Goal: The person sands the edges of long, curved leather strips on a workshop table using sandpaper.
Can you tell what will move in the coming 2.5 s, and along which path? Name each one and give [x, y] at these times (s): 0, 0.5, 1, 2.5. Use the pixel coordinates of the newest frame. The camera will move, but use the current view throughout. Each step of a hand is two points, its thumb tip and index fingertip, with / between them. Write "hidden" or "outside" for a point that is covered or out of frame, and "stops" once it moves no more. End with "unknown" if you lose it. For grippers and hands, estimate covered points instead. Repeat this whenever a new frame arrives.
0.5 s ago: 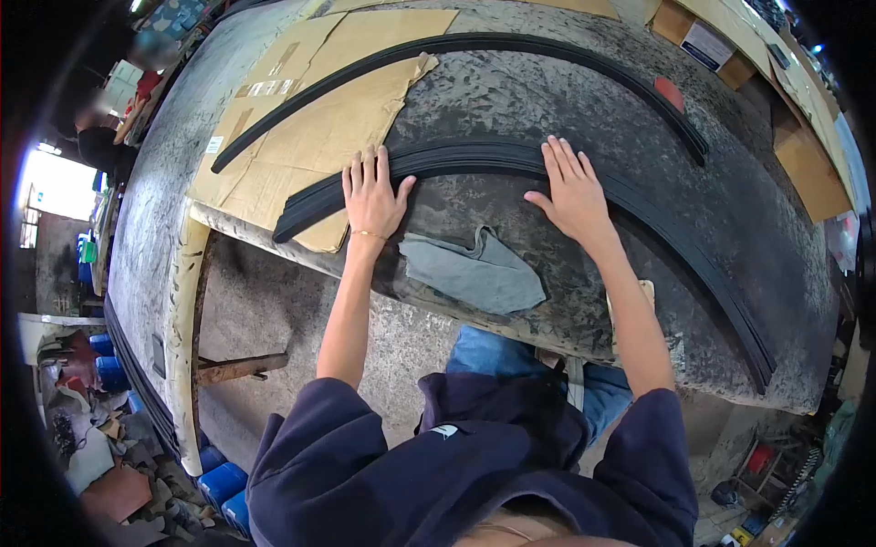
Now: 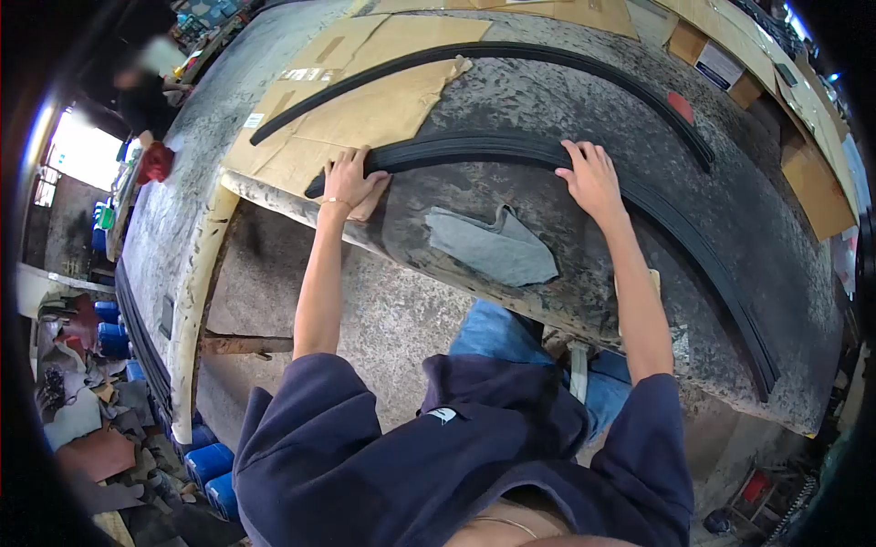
wide bundle of curved black leather strips: [569, 160] [592, 150] [575, 148] [589, 152]
left hand: [385, 176]/[365, 148] [424, 161]/[402, 132] [427, 154]/[404, 127] [434, 142]/[422, 115]
right hand: [560, 171]/[567, 142] [561, 156]/[569, 120] [491, 159]/[508, 117] [484, 153]/[502, 115]

